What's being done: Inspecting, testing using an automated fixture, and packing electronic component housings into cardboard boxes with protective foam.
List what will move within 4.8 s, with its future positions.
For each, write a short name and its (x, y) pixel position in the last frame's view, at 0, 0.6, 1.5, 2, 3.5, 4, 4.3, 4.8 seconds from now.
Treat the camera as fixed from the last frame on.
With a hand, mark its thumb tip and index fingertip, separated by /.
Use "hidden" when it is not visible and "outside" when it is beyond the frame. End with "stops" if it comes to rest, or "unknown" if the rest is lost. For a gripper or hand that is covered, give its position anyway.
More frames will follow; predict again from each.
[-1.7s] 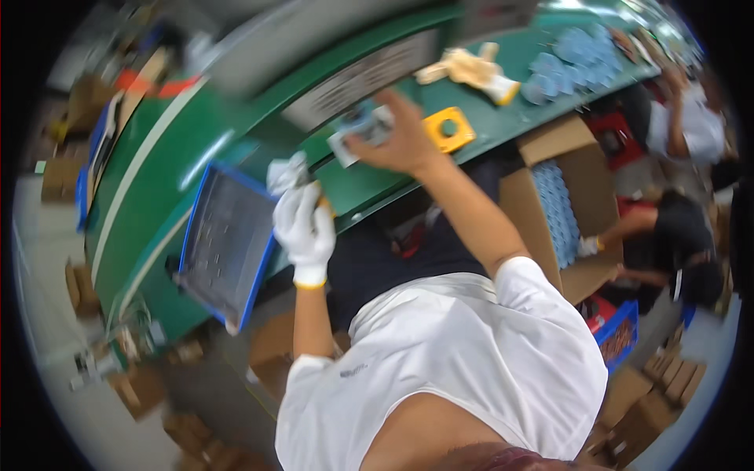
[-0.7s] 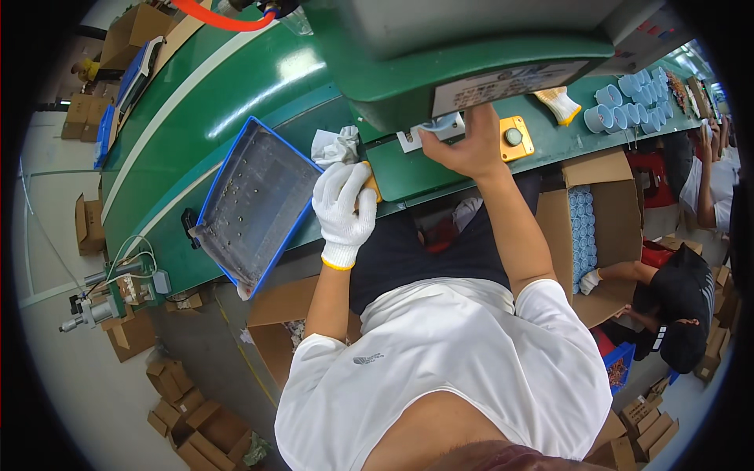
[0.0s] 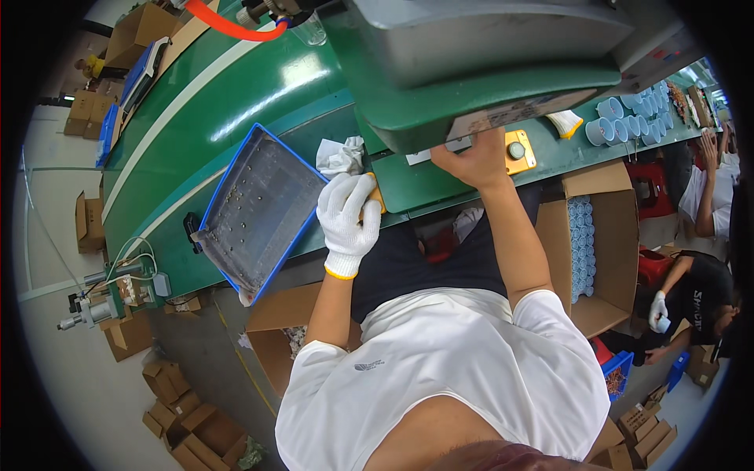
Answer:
light blue plastic housing: (457, 144) (436, 123) stops
light blue plastic housing: (598, 132) (598, 132) (581, 130) (582, 121) (559, 129) stops
light blue plastic housing: hidden hidden (588, 105) hidden (559, 96) stops
white work glove with yellow cuff: (564, 121) (564, 121) (564, 121) (537, 89) (470, 239) (476, 247) (526, 248) (509, 260)
left hand: (370, 199)/(371, 181) (367, 196)/(362, 193) (355, 191)/(360, 179) (359, 191)/(366, 180) (504, 271)/(494, 259) (517, 291)/(512, 278) (517, 301)/(506, 295) (513, 312)/(501, 306)
right hand: (431, 143)/(448, 98) (521, 150)/(521, 138) (588, 112)/(592, 110) (533, 111)/(529, 97) (511, 251)/(497, 251) (493, 255)/(484, 241) (520, 237)/(517, 225) (505, 238)/(491, 236)

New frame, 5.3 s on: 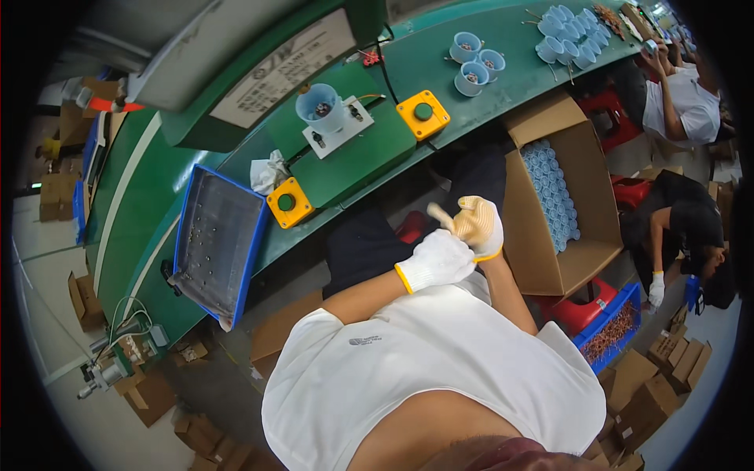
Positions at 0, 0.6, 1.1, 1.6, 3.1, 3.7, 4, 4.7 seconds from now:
white work glove with yellow cuff: (476, 224) (455, 237) (467, 248) (479, 191) (489, 203) (488, 197) hidden hidden
left hand: (469, 266)/(456, 264) (442, 209)/(435, 218) (470, 235)/(454, 219) (482, 246)/(471, 231) (481, 274)/(468, 268) (489, 284)/(475, 279) (476, 260)/(472, 270) (436, 275)/(444, 280)
right hand: (452, 219)/(458, 209) (430, 241)/(425, 229) (439, 230)/(430, 211) (490, 182)/(482, 167) (510, 177)/(486, 165) (521, 171)/(503, 149) (524, 231)/(491, 216) (434, 306)/(412, 301)

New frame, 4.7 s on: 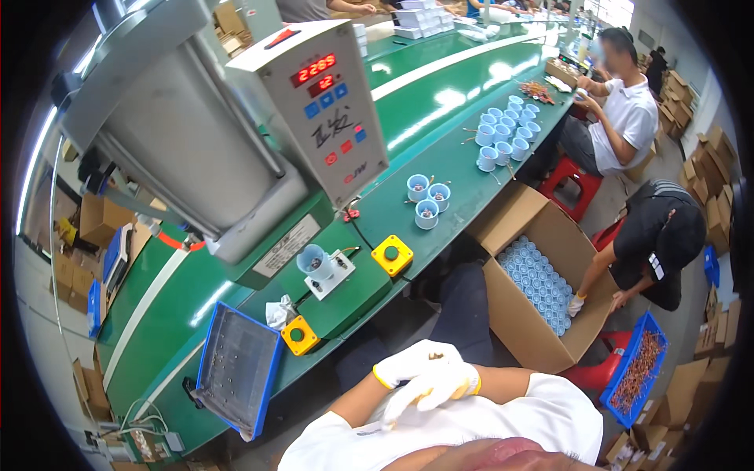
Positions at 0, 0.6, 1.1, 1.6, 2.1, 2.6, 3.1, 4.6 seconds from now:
white work glove with yellow cuff: hidden hidden (413, 340) (376, 398) (400, 350) (198, 432) (173, 412) (173, 412)
left hand: (416, 371)/(421, 372) (468, 365)/(497, 372) (404, 313)/(429, 296) (363, 376)/(390, 357) (387, 450)/(379, 434) (191, 444)/(181, 436) (270, 384)/(278, 383) (304, 327)/(299, 322)
right hand: (428, 401)/(408, 401) (386, 424)/(369, 411) (433, 314)/(433, 303) (389, 369)/(378, 352) (368, 346)/(360, 341) (355, 355)/(340, 343) (476, 239)/(483, 242) (464, 140)/(469, 142)

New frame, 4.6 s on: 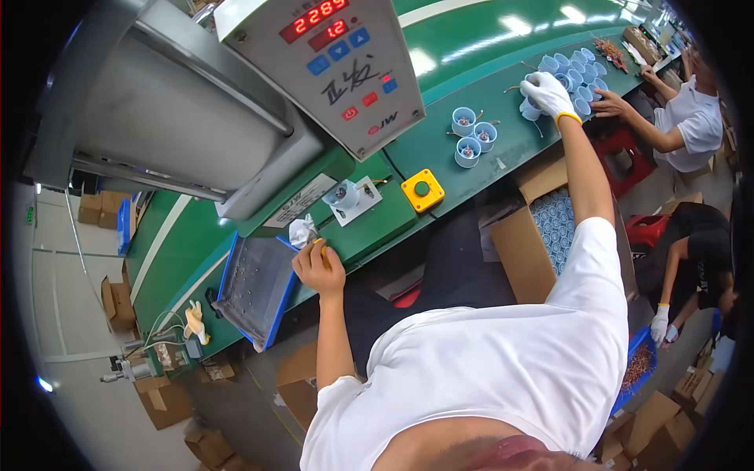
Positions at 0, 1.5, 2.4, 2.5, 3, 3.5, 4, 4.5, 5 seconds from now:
bunch of light blue housings: (536, 97) (476, 116) stops
bunch of light blue housings: (577, 68) (577, 68) (563, 67) (560, 64) (508, 86) (494, 88) stops
left hand: (327, 247)/(323, 242) (326, 250)/(326, 245) (324, 254)/(325, 246) (324, 255)/(325, 246) (323, 255)/(323, 247) (325, 255)/(324, 248) (325, 251)/(326, 242) (309, 249)/(306, 246) (261, 263)/(260, 259)
right hand: (527, 82)/(533, 85) (531, 78)/(540, 62) (546, 70)/(556, 56) (546, 67)/(557, 57) (520, 76)/(517, 62) (571, 64)/(576, 60) (556, 80)/(553, 72) (572, 76)/(569, 64) (498, 220)/(487, 204)

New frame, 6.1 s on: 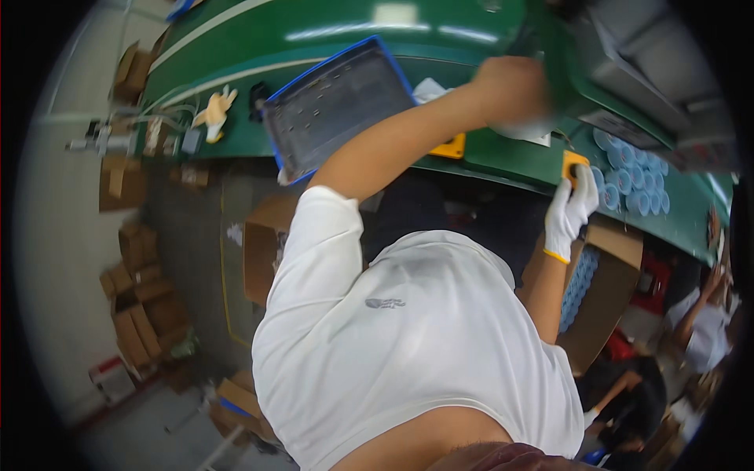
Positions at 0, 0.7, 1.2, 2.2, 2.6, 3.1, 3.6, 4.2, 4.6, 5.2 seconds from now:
light blue plastic housing: hidden hidden (526, 111) (528, 107) (525, 106) (527, 107) (537, 112) stops
left hand: (544, 116)/(538, 88) (518, 105)/(523, 93) (508, 94)/(502, 90) (486, 87)/(491, 82) (480, 88)/(488, 82) (481, 89)/(488, 83) (485, 91)/(497, 85) (426, 137)/(422, 129) (425, 135)/(424, 126) (305, 130)/(302, 138)
right hand: (566, 181)/(580, 168) (565, 179)/(575, 170) (562, 185)/(580, 175) (554, 185)/(576, 170) (554, 185)/(576, 170) (554, 185)/(576, 170) (552, 184)/(575, 170) (570, 178)/(577, 175) (569, 177)/(577, 180) (555, 167)/(564, 153)

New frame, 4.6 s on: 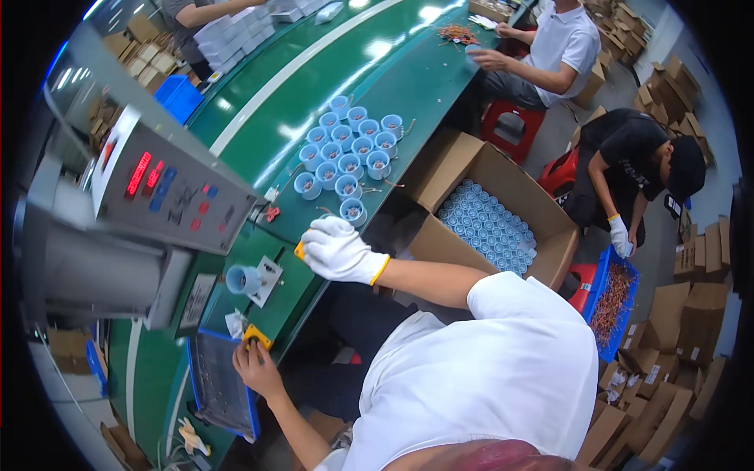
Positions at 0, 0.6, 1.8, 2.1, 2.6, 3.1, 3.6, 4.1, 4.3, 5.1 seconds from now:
light blue plastic housing: (243, 280) (243, 280) (244, 284) (276, 226) hidden hidden hidden hidden hidden hidden
light blue plastic housing: (332, 222) (332, 222) (332, 222) (332, 222) (332, 222) (322, 212) (312, 200) (263, 279) (260, 278) (251, 276)
left hand: (257, 344)/(251, 341) (224, 404)/(229, 408) (250, 384)/(250, 381) (245, 384)/(244, 383) (244, 378)/(243, 377) (245, 342)/(245, 338) (265, 338)/(260, 336) (266, 342)/(264, 342) (265, 341)/(262, 340) (261, 340)/(258, 336)
right hand: (313, 258)/(316, 253) (305, 264)/(297, 251) (258, 286)/(258, 257) (262, 231)/(266, 211) (288, 173)/(293, 169) (334, 226)/(331, 221) (313, 212)/(308, 198) (247, 289)/(244, 265) (243, 286)/(246, 264) (315, 254)/(319, 250)

